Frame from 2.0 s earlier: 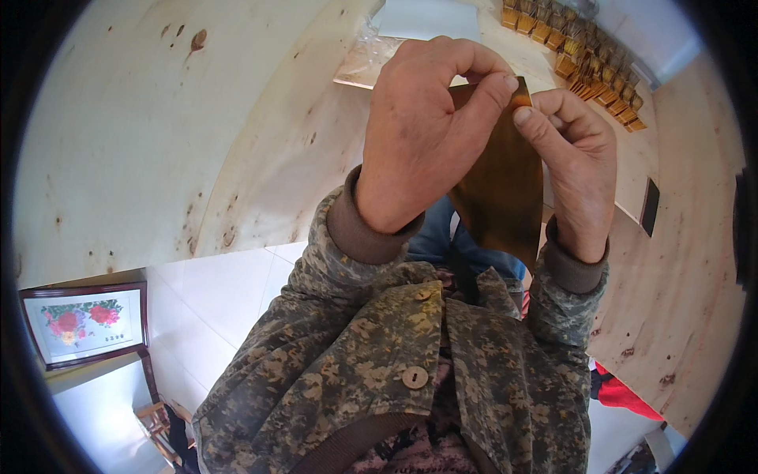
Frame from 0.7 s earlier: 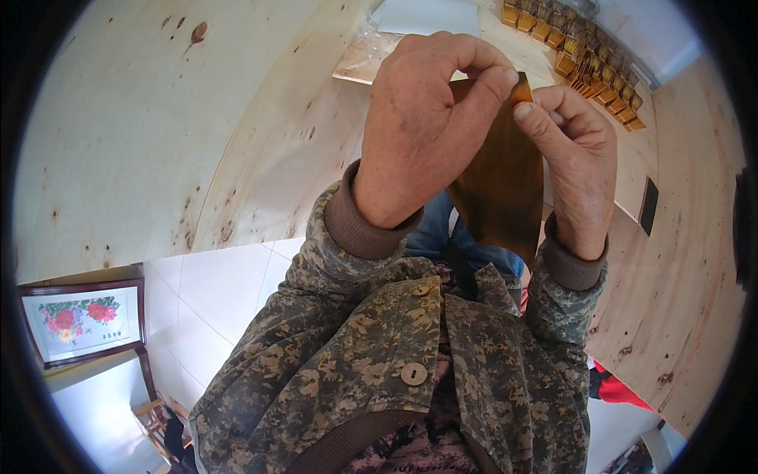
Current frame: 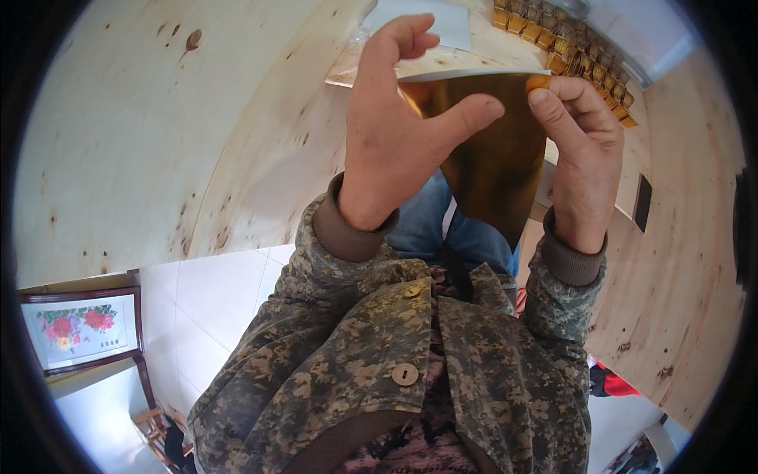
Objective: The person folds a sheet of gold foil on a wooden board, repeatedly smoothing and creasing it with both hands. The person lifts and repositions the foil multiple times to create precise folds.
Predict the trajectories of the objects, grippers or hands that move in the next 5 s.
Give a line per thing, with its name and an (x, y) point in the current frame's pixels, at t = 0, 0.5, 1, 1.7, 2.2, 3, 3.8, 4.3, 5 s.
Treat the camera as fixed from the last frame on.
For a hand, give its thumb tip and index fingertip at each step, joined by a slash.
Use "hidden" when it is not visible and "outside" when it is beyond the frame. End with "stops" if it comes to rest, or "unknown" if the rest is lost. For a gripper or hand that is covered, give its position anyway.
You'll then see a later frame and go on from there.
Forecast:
gold foil sheet: (491, 148) (501, 138) (502, 133) (481, 112) (484, 104) (482, 101) (486, 108) (483, 103) (490, 104)
left hand: (488, 106)/(434, 27) (483, 133)/(471, 101) (474, 168)/(480, 158) (478, 132)/(493, 78) (450, 87)/(447, 80) (477, 114)/(471, 80) (483, 125)/(467, 86) (473, 123)/(463, 82) (468, 122)/(460, 80)
right hand: (532, 92)/(532, 87) (551, 101)/(549, 92) (582, 120)/(558, 119) (520, 133)/(511, 124) (539, 107)/(534, 102) (533, 106)/(528, 102) (537, 109)/(530, 103) (533, 117)/(533, 106) (509, 124)/(524, 104)

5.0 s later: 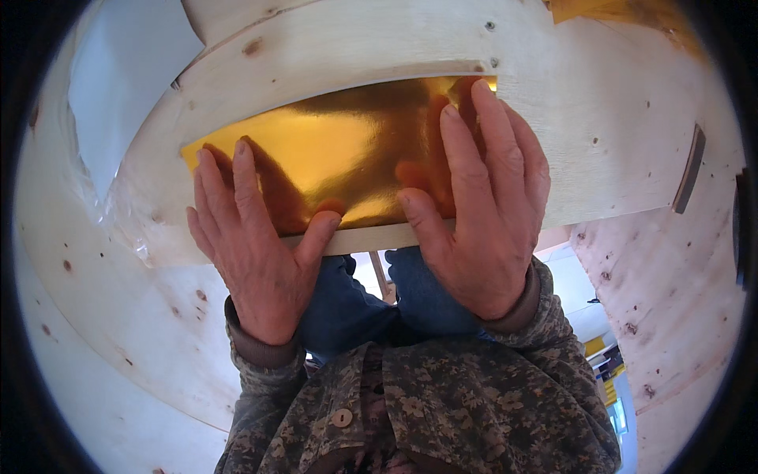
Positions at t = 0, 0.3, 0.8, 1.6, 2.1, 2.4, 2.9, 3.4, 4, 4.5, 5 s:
gold foil sheet: (346, 154) (346, 152) (348, 153) (347, 154) (329, 155) (333, 150) (347, 143) (345, 139) (340, 139) (341, 139) (347, 135)
left hand: (330, 209)/(245, 142) (328, 212)/(240, 145) (335, 213)/(239, 148) (336, 214)/(239, 149) (353, 211)/(255, 143) (364, 214)/(268, 141) (358, 199)/(256, 143) (355, 191)/(258, 144) (353, 190)/(247, 142) stops
right hand: (419, 186)/(447, 111) (408, 182)/(449, 103) (412, 184)/(449, 111) (409, 184)/(446, 117) (428, 181)/(458, 109) (441, 174)/(462, 104) (452, 165)/(473, 99) (439, 167)/(470, 99) (438, 167)/(471, 101) (436, 169)/(473, 101) (454, 167)/(483, 101)

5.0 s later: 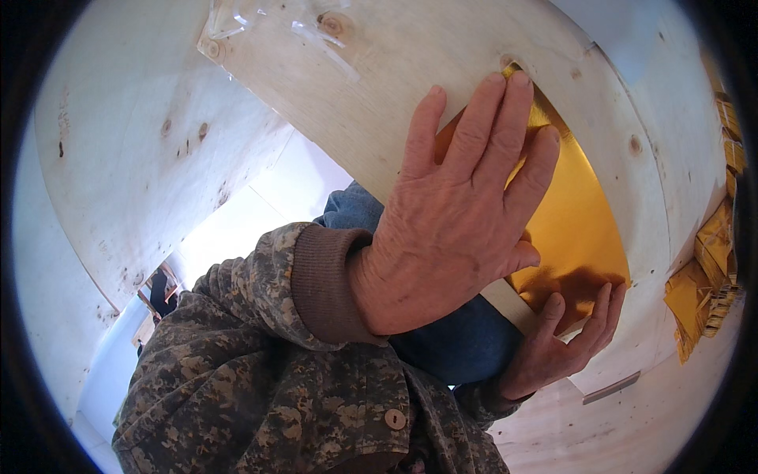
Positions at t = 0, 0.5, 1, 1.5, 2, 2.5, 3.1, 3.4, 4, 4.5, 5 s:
gold foil sheet: (553, 213) (547, 219) (553, 238) (555, 240) (542, 208) (547, 205) (552, 214) (558, 206) (566, 182) (579, 194) (585, 192)
left hand: (525, 251)/(538, 141) (498, 238)/(537, 123) (482, 208)/(547, 116) (492, 216)/(545, 117) (516, 253)/(533, 120) (518, 246)/(535, 128) (539, 198)/(557, 116) (546, 190)/(573, 112) (554, 170)/(572, 87) (554, 169)/(573, 94) (571, 190)/(594, 115)
right hand: (561, 292)/(610, 283) (546, 295)/(604, 283) (543, 286)/(603, 275) (539, 290)/(601, 275) (554, 291)/(607, 281) (561, 293)/(610, 281) (573, 282)/(609, 273) (578, 269)/(612, 262) (601, 255)/(618, 246) (553, 182)/(571, 141) (565, 175)/(571, 142)

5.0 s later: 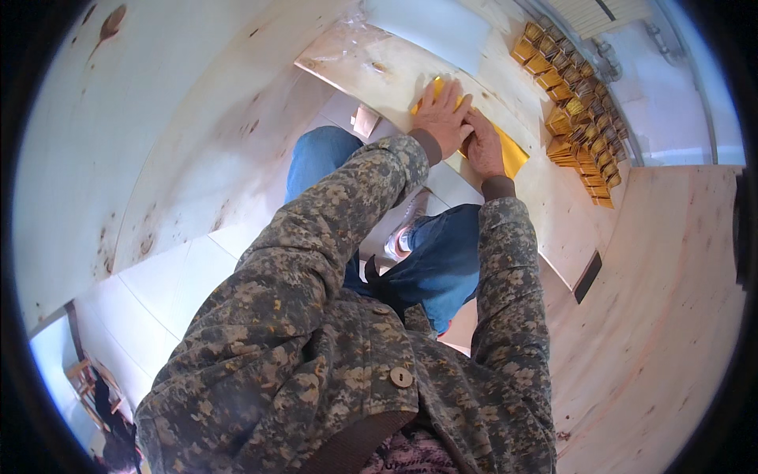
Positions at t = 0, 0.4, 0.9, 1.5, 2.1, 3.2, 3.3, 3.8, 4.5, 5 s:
gold foil sheet: (476, 128) (468, 121) (467, 125) (467, 125) (478, 135) (473, 137) (471, 135) (473, 134) (468, 132) (460, 129)
left hand: (470, 128)/(466, 96) (472, 175)/(468, 136) (465, 181)/(444, 133) (443, 158)/(413, 115) (451, 120)/(455, 93) (432, 113)/(448, 94) (429, 112)/(445, 94) (439, 110)/(448, 89) stops
right hand: (465, 127)/(462, 112) (468, 125)/(464, 109) (468, 127)/(465, 111) (460, 128)/(465, 111) (461, 131)/(465, 112) (432, 103)/(457, 95) (430, 102)/(456, 97) (473, 138)/(493, 146) (474, 129)/(498, 127) (468, 137)/(500, 132)

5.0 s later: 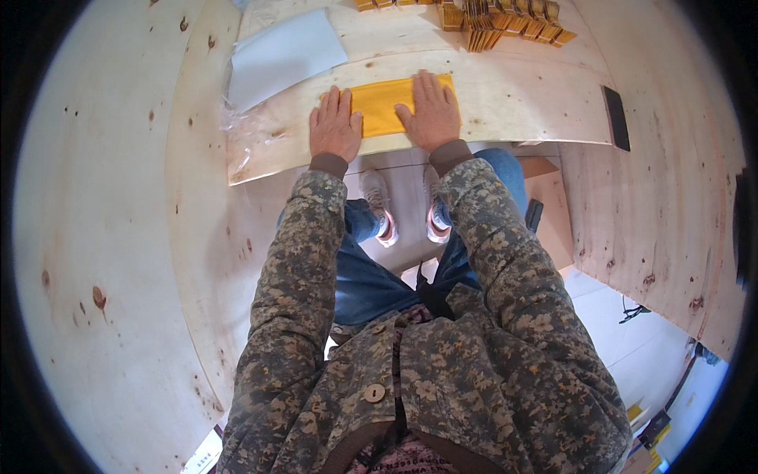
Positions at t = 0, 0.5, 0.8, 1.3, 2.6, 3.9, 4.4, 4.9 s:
gold foil sheet: (385, 107) (386, 106) (389, 106) (387, 107) (407, 149) (417, 280) (409, 294) (425, 226)
left hand: (356, 114)/(346, 91) (350, 110)/(338, 86) (389, 136)/(380, 103) (383, 161)/(367, 127) (318, 170)/(250, 127) (295, 295)/(278, 261) (288, 302)/(286, 271) (316, 280)/(214, 269)
right hand: (395, 106)/(416, 75) (410, 102)/(431, 73) (408, 101)/(430, 71) (407, 101)/(429, 71) (430, 116)/(415, 109) (511, 233)/(484, 194) (501, 249)/(480, 213) (462, 218)/(463, 196)

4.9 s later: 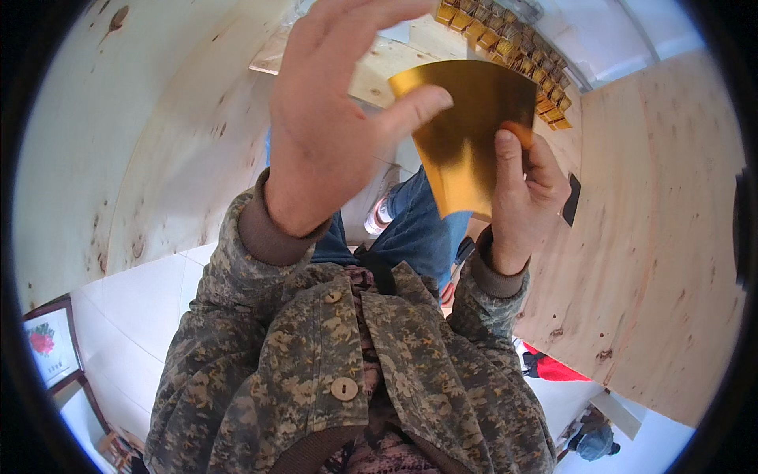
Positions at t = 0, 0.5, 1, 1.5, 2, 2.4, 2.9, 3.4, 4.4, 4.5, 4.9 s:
gold foil sheet: (464, 133) (427, 116) (439, 42) (415, 98) (426, 99) (415, 95) (412, 99) (409, 114) (411, 87) stops
left hand: (425, 87)/(430, 11) (359, 63)/(375, 54) (383, 33)/(388, 28) (357, 105)/(368, 94) (401, 99)/(404, 88) (443, 112)/(457, 102) (439, 124)/(454, 105) (380, 124)/(388, 96) (384, 106)/(384, 86) (385, 104)/(382, 86) (384, 92)/(384, 78)
right hand: (497, 134)/(500, 125) (488, 146)/(493, 131) (492, 76)/(489, 65) (455, 129)/(457, 116) (450, 127)/(455, 117) (448, 130)/(455, 118) (448, 133)/(455, 119) (454, 131)/(457, 118) (401, 112)/(406, 103) (399, 110)/(403, 104) (406, 102)/(408, 104)

